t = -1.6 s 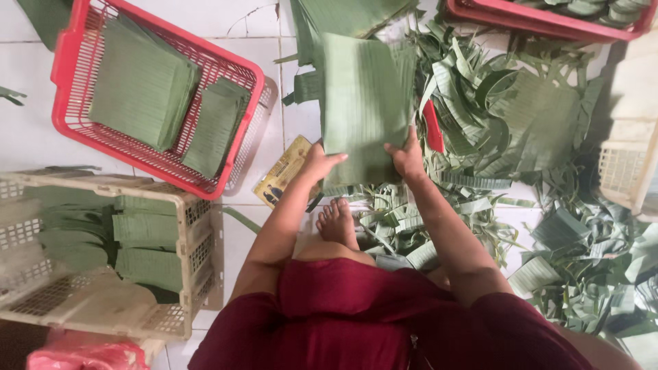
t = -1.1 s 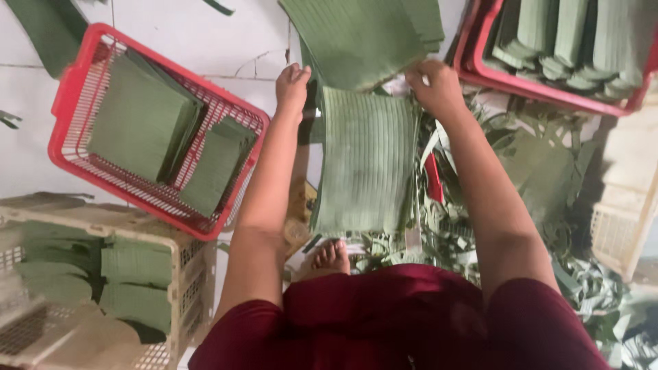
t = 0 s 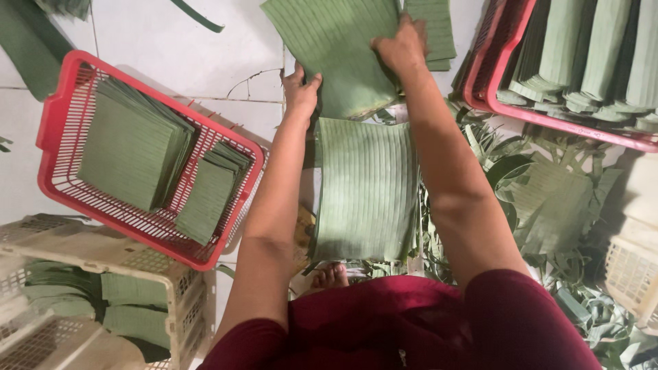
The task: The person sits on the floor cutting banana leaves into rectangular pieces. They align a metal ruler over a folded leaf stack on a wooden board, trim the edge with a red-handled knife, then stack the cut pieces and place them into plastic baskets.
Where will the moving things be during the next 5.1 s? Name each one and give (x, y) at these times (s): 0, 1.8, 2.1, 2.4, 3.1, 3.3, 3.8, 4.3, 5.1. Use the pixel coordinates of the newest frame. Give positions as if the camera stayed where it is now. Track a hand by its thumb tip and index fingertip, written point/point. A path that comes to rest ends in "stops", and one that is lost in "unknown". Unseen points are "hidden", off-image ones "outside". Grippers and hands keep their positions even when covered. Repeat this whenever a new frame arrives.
banana leaf stack: (341, 51) (383, 170) (356, 180) (362, 174) (359, 176) (360, 174) (366, 178) (366, 179) (367, 174)
red-handled knife: (442, 225) (442, 225) (442, 225) (442, 225) (442, 225) (439, 203) (487, 231) stops
metal ruler: hidden (417, 260) (417, 263) (418, 266) (505, 226) stops
right hand: (366, 31)/outside (435, 160)/(442, 151) (382, 195)/(406, 173) (429, 207)/(432, 204) (464, 217)/(483, 204) (432, 193)/(446, 172) (410, 186)/(432, 171) (405, 184)/(436, 169) (397, 195)/(418, 179)

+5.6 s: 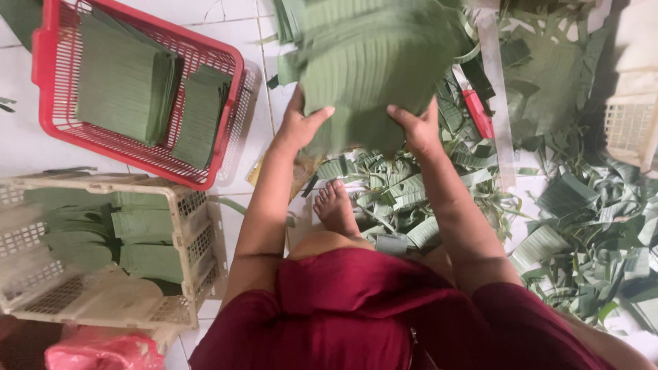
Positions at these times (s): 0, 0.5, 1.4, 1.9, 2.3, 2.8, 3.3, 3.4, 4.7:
banana leaf stack: (370, 80) (385, 86) (372, 83) (374, 85) (375, 86) (375, 86) (375, 86) (393, 83) (384, 84)
yellow printed template card: (280, 173) (280, 173) (280, 173) (280, 173) (280, 173) (286, 185) (337, 102) (350, 94) (353, 90)
left hand: (328, 110)/(316, 79) (329, 91)/(337, 89) (285, 70)/(284, 64) (316, 99)/(307, 86) (310, 123)/(286, 108) (268, 181)/(266, 184) (300, 117)/(301, 114) (311, 108)/(311, 106) (319, 101)/(320, 97)
right hand: (392, 112)/(405, 87) (386, 114)/(396, 94) (355, 109)/(348, 107) (369, 119)/(359, 119) (368, 134)/(364, 134) (322, 205)/(320, 196) (367, 103)/(385, 66) (377, 90)/(394, 52) (384, 47)/(409, 15)

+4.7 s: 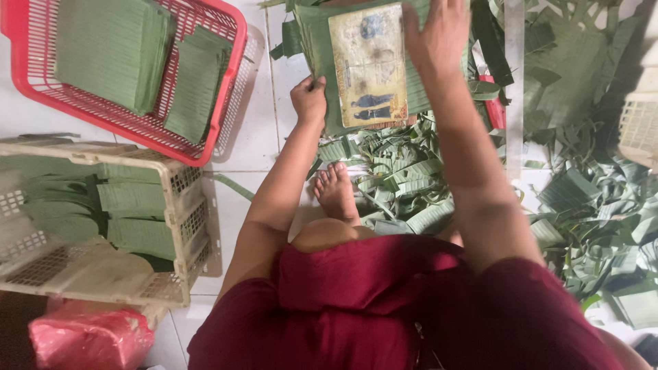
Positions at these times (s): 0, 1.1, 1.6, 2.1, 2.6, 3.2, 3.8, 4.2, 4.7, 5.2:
red-handled knife: (491, 97) (491, 97) (491, 97) (491, 97) (491, 97) (491, 97) (551, 79) (417, 48) (440, 35) (492, 75)
left hand: (323, 75)/(324, 71) (320, 80)/(316, 66) (374, 108)/(373, 46) (369, 106)/(370, 42) (362, 117)/(363, 48) (362, 114)/(365, 47) (368, 107)/(375, 41) stops
right hand: (400, 19)/outside (370, 69)/(403, 33) (373, 62)/(400, 26) (517, 196)/(519, 180) (461, 83)/(465, 75) (502, 142)/(504, 141) (533, 82)/(550, 73) (395, 59)/(414, 55) (423, 28)/(431, 25) (475, 71)/(485, 66)

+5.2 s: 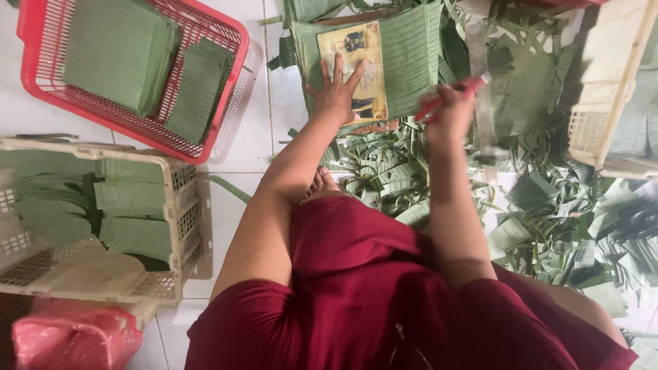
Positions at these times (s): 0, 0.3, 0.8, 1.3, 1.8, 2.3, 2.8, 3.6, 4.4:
red-handled knife: (461, 90) (387, 56) (385, 60) (383, 60) (385, 61) (385, 59) (382, 54) (382, 69) (388, 115)
left hand: (354, 121)/(363, 61) (353, 120)/(364, 60) (322, 82)/(347, 51) (341, 118)/(349, 63) (357, 120)/(358, 60) (356, 118)/(361, 57) stops
right hand: (447, 88)/(455, 84) (378, 76)/(387, 57) (374, 80)/(384, 53) (373, 82)/(382, 54) (373, 81)/(384, 55) (375, 67)/(389, 64) (371, 65)/(384, 63) (373, 83)/(386, 79) (379, 127)/(391, 124)

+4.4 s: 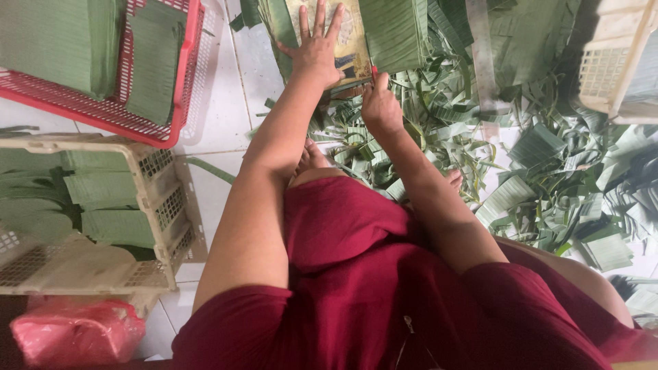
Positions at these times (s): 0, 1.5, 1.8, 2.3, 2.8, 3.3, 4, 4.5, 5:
red-handled knife: (374, 71) (362, 9) outside (365, 1) outside (361, 8) (377, 83) (389, 109) (360, 22)
right hand: (366, 86)/(380, 81) (362, 20)/(358, 26) (372, 15)/(381, 17) (357, 18)/(372, 19) (354, 11)/(368, 9) (356, 25)/(369, 21) (371, 98)/(384, 96) (389, 126)/(398, 128) (354, 31)/(363, 33)

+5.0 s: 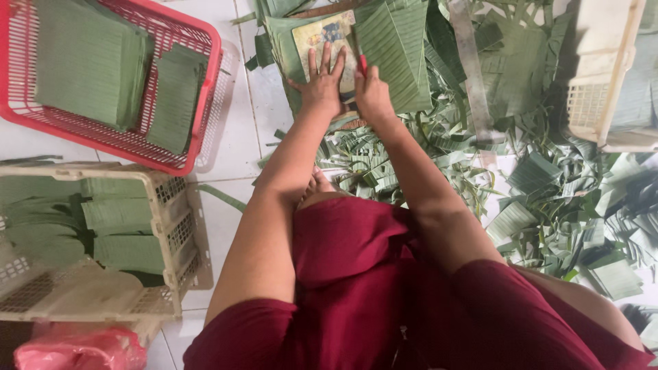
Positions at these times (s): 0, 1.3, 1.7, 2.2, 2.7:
red-handled knife: (362, 63) (362, 41) (362, 51) (380, 122) (361, 71)
right hand: (357, 71)/(365, 72) (357, 52)/(370, 53) (360, 68)/(370, 63) (377, 137)/(388, 134) (361, 88)/(370, 86)

